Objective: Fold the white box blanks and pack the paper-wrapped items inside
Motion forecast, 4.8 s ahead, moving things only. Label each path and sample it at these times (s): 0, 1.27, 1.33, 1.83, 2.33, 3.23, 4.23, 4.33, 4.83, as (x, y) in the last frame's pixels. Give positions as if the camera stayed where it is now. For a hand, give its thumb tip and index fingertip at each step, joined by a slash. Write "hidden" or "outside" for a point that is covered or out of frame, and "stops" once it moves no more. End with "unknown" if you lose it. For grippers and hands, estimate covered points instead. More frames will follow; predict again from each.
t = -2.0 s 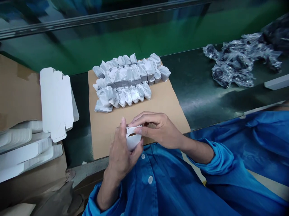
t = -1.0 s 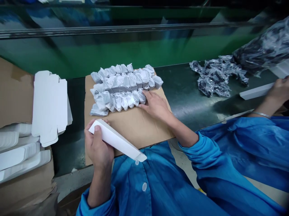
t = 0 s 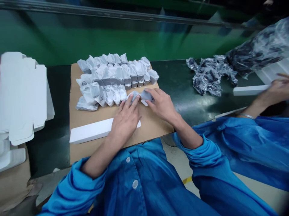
white cardboard box: (103, 129) (106, 132) (106, 132) (99, 129) (241, 84) stops
white cardboard box: (19, 98) (19, 98) (19, 98) (19, 98) (8, 84) (117, 133) (130, 101) (118, 104) (113, 142)
paper-wrapped item: (146, 97) (138, 126) (136, 127) hidden hidden hidden hidden hidden hidden
paper-wrapped item: (134, 97) (141, 96) stops
left hand: (140, 115)/(143, 102) (121, 137)/(133, 137) (120, 136)/(133, 136) (119, 130)/(128, 122) (7, 119)/(2, 107) (86, 137)/(89, 132) (83, 137)/(75, 117) (97, 145)/(72, 117) (122, 138)/(112, 124)
right hand: (152, 95)/(148, 86) (140, 129)/(131, 125) (138, 128)/(130, 122) (132, 119)/(131, 109) (158, 96)/(155, 90) (131, 139)/(124, 120) (135, 118)/(136, 101) (130, 123)/(130, 103) (125, 114)/(116, 108)

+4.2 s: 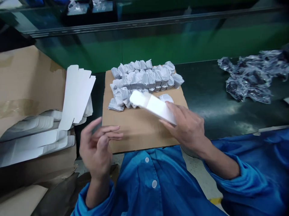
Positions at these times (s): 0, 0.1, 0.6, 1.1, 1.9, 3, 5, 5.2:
white cardboard box: (156, 107) (145, 109) (142, 144) (149, 143) (140, 137) (133, 131) outside outside
white cardboard box: (76, 97) (76, 97) (76, 97) (76, 97) (76, 97) (76, 97) (152, 100) (143, 133)
paper-wrapped item: (166, 99) (166, 99) (166, 99) (166, 99) (167, 100) (159, 133) hidden hidden
left hand: (120, 135)/(114, 118) (131, 143)/(113, 118) (148, 140)/(139, 126) (151, 139)/(132, 120) (116, 123)/(102, 114) (137, 140)/(153, 140) (129, 139)/(124, 125) (140, 153)/(134, 135)
right hand: (160, 124)/(161, 108) (155, 128)/(156, 108) (155, 119)/(145, 113) (144, 131)/(143, 128) (166, 104)/(167, 96) (163, 136)/(155, 129) (136, 125)/(132, 110) (154, 144)/(151, 140)

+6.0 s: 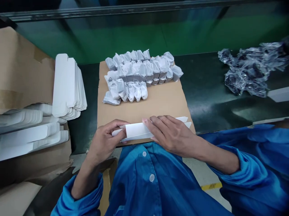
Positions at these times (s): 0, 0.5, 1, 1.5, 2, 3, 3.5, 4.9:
white cardboard box: (147, 130) (131, 116) (137, 135) (144, 136) (143, 137) (138, 133) (122, 137) (129, 122)
paper-wrapped item: hidden hidden hidden hidden hidden (119, 86) (119, 86) (180, 106)
left hand: (128, 131)/(129, 128) (137, 136)/(109, 110) (145, 133)/(135, 120) (148, 132)/(129, 113) (146, 135)/(132, 110) (144, 136)/(130, 110) (116, 120)/(105, 111) (147, 129)/(149, 114)
right hand: (153, 134)/(145, 121) (148, 127)/(147, 107) (155, 107)/(147, 105) (142, 127)/(142, 122) (141, 125)/(138, 122) (140, 131)/(135, 128) (117, 111)/(113, 99) (181, 110)/(178, 102)

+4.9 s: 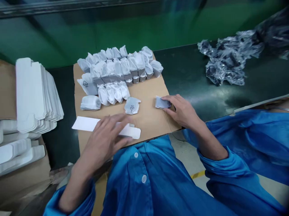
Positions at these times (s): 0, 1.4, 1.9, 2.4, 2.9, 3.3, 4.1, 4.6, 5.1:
white cardboard box: (106, 127) (115, 132) (272, 82) stops
white cardboard box: (30, 95) (30, 95) (25, 93) (105, 136) (129, 136) (134, 136) (111, 138) (119, 142) (115, 142)
left hand: (129, 131)/(130, 115) (121, 136)/(126, 127) (35, 119)/(40, 111) unknown
right hand: (164, 106)/(160, 98) (141, 119)/(138, 107) unknown

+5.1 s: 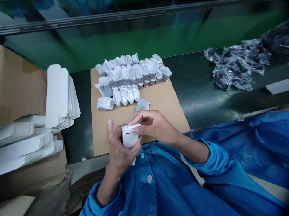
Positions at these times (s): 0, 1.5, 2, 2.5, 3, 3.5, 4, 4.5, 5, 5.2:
white cardboard box: (131, 139) (117, 128) (118, 130) (112, 131) (102, 136) (172, 116) (269, 88) stops
white cardboard box: (57, 96) (57, 96) (57, 96) (57, 96) (57, 96) (55, 91) (87, 92) (134, 132) (139, 131) (128, 113)
paper-wrapped item: (143, 106) (160, 108) (148, 131) (139, 123) hidden hidden hidden hidden hidden hidden
left hand: (140, 136)/(116, 119) (131, 130)/(136, 117) (130, 135)/(141, 136) (130, 132)/(140, 131) (129, 129)/(133, 124) (71, 107)/(60, 98) (94, 125)/(85, 113) (113, 131)/(115, 130) (110, 132)/(110, 126) (120, 145)/(100, 119)
right hand: (130, 133)/(130, 128) (162, 113)/(158, 104) (152, 129)/(144, 125) (146, 128)/(142, 113) (136, 128)/(132, 111) unknown

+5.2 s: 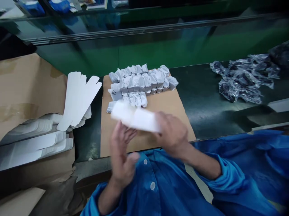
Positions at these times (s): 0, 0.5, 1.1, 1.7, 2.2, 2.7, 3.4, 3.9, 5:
white cardboard box: (138, 118) (139, 146) (138, 142) (137, 146) (136, 147) (113, 143) (117, 136) (117, 139) (199, 111)
white cardboard box: (83, 101) (83, 101) (83, 101) (83, 101) (83, 101) (83, 101) (83, 101) (83, 101) (87, 94)
paper-wrapped item: (111, 107) (111, 107) (111, 107) (111, 107) (111, 107) (111, 109) (165, 121) (147, 130) hidden
left hand: (131, 146)/(114, 121) (145, 139)/(138, 128) (147, 139)/(125, 118) (147, 144)/(133, 119) (142, 142)/(135, 120) (93, 132)/(88, 123) (131, 130)/(133, 117) (132, 139)/(144, 138) (85, 113)/(83, 102)
right hand: (152, 130)/(150, 114) (146, 129)/(140, 125) (140, 131)/(137, 129) (144, 139)/(137, 127) (142, 145)/(134, 137) (113, 109)/(111, 109) (166, 117)/(162, 111) (153, 132)/(144, 125) (200, 95)/(200, 81)

